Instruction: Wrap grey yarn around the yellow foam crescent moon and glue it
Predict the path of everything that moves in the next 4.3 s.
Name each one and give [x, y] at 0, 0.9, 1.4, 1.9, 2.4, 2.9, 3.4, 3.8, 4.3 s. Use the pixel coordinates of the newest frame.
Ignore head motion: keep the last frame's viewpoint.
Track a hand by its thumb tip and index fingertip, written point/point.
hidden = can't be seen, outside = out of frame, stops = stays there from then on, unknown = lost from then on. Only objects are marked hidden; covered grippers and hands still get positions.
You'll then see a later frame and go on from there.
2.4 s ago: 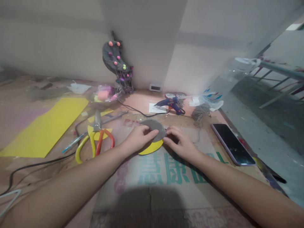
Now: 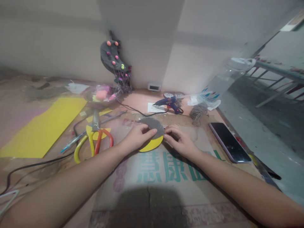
grey yarn skein: [199, 111] [199, 111] [196, 113] [212, 109] [212, 110] [202, 111] stops
right hand: [164, 136]/[164, 136] [165, 133]/[165, 137] [194, 117]/[185, 112] [212, 101]/[209, 97] [207, 103]/[209, 100] [186, 116]/[182, 117] [163, 133]/[162, 135] stops

